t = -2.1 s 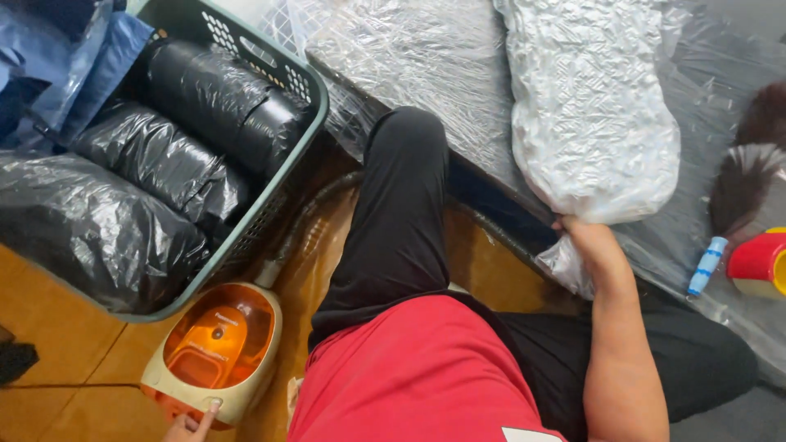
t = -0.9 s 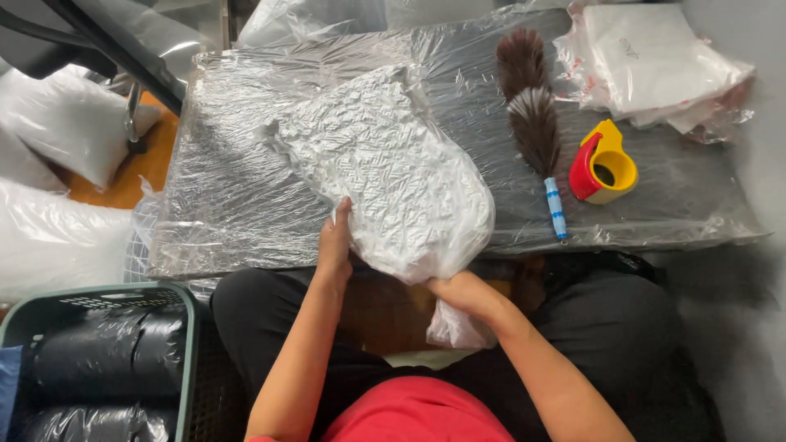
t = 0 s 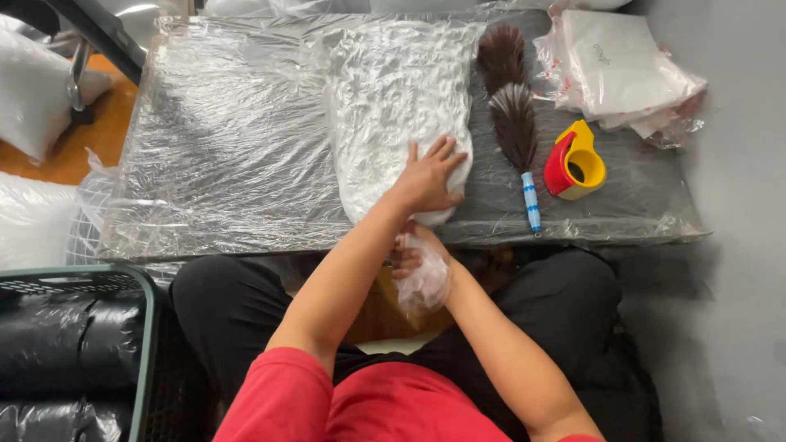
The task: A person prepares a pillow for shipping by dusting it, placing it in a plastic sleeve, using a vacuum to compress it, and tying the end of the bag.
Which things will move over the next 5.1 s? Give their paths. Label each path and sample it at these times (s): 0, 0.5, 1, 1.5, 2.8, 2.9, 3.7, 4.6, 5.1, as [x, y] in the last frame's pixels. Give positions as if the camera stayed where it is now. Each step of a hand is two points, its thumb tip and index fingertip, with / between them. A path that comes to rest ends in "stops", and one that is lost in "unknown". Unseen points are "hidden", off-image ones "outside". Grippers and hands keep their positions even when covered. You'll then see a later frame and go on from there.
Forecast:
white compressed pillow in a clear plastic bag: [400, 117] [389, 125] [389, 136] [398, 105] [389, 115] [386, 114] [377, 118] hidden hidden
left hand: [459, 201]/[464, 155] [457, 194]/[465, 153] [366, 232]/[332, 218] [396, 244]/[394, 245] [402, 260]/[409, 257] [399, 259]/[407, 257] [375, 239]/[387, 246] unknown
right hand: [406, 222]/[399, 238] [422, 255]/[436, 249] [415, 262]/[431, 244] [403, 238]/[431, 219] [403, 303]/[408, 267] [398, 311]/[407, 270] [618, 288]/[623, 274] unknown

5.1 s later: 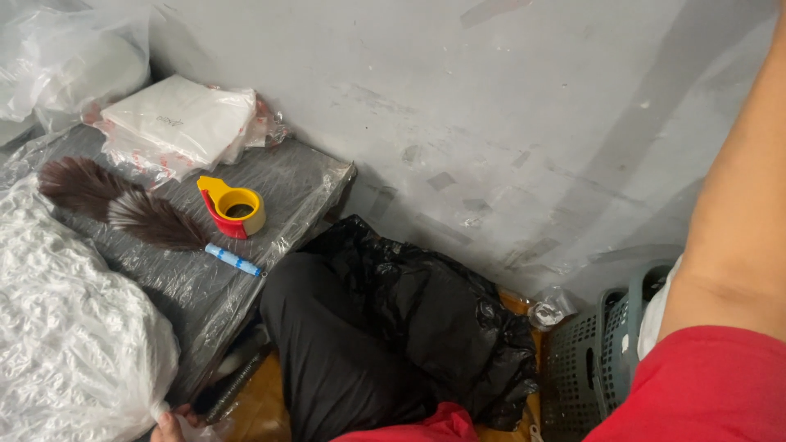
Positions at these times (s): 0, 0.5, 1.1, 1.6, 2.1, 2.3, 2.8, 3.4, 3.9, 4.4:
white compressed pillow in a clear plastic bag: hidden [43, 305] [66, 330] [71, 333] [77, 333] [77, 331] [89, 325] [96, 322] [84, 335] [78, 342]

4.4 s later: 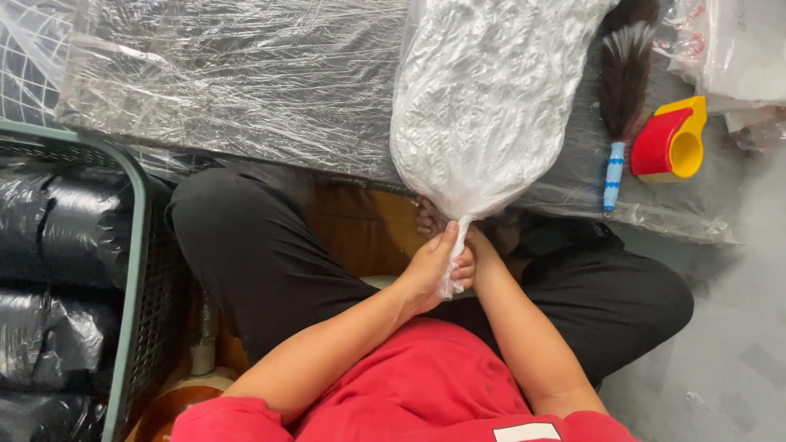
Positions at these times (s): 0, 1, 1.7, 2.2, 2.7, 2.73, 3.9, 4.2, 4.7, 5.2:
white compressed pillow in a clear plastic bag: [494, 83] [500, 87] [500, 59] [509, 86] [493, 98] [495, 100] [492, 99] [493, 99] stops
strip of clear tape: hidden [427, 241] [391, 222] [494, 248] [489, 249] [488, 250] [491, 255] [488, 250] [507, 265] [511, 265]
left hand: [455, 215]/[470, 238] [465, 230]/[475, 245] [460, 252]/[465, 245] [473, 247]/[481, 252] [469, 240]/[480, 248] [469, 240]/[479, 248] [477, 244]/[473, 259] [476, 240]/[477, 259] [483, 244]/[482, 260] [481, 243]/[487, 253]
right hand: [410, 201]/[411, 209] [493, 239]/[502, 243] [409, 220]/[412, 214] [522, 259]/[520, 262] [517, 252]/[515, 251] [514, 249]/[513, 249] [508, 265]/[500, 260] [503, 256]/[496, 247] [541, 274]/[530, 273] [543, 288]/[540, 280]

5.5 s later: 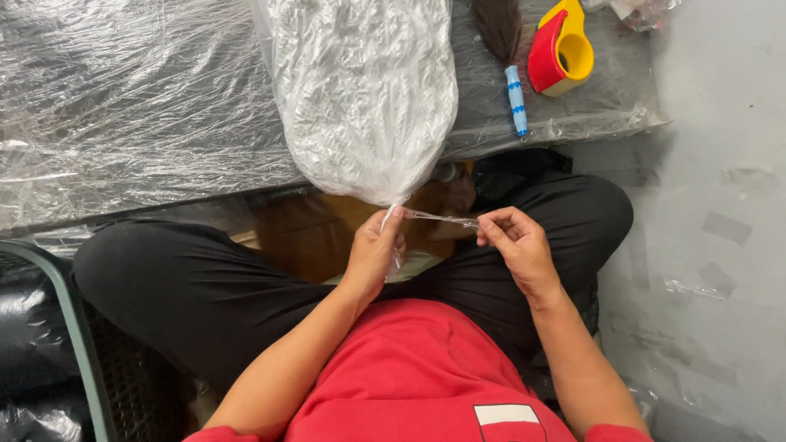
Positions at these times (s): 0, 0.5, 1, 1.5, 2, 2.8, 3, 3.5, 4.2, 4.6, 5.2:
white compressed pillow in a clear plastic bag: [361, 68] [360, 70] [361, 69] [358, 71] [358, 72] [356, 63] [351, 36] [353, 26] [354, 52] stops
strip of clear tape: [442, 219] [443, 220] [446, 222] [441, 224] [445, 224] [433, 220] [426, 216] [428, 206] [433, 210] [429, 213] [413, 211]
left hand: [398, 209]/[412, 217] [399, 208]/[412, 216] [398, 207]/[411, 216] [397, 207]/[410, 218] [395, 208]/[406, 219] [394, 210]/[406, 219] [388, 205]/[401, 215] [387, 203]/[398, 213] [394, 200]/[404, 212] [391, 201]/[402, 213] [385, 200]/[403, 218]
right hand: [483, 223]/[481, 220] [486, 218]/[479, 210] [510, 219]/[501, 208] [480, 242]/[478, 245] [511, 230]/[512, 207] [477, 232]/[465, 221] [456, 237]/[457, 219] [468, 217]/[463, 210] [479, 214]/[471, 211] [470, 223]/[458, 216] [426, 211]/[423, 220]

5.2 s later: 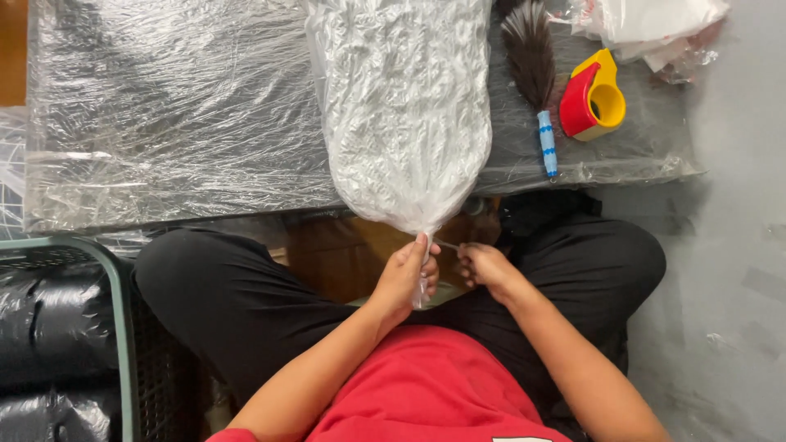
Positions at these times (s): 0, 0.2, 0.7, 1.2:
white compressed pillow in a clear plastic bag: [405, 101] [400, 99] [397, 99] [406, 73]
strip of clear tape: [447, 244] [430, 241] [380, 232] [381, 227]
right hand: [459, 246]/[455, 253] [415, 244]/[406, 254] [383, 254]/[386, 262] [378, 244]/[388, 219]

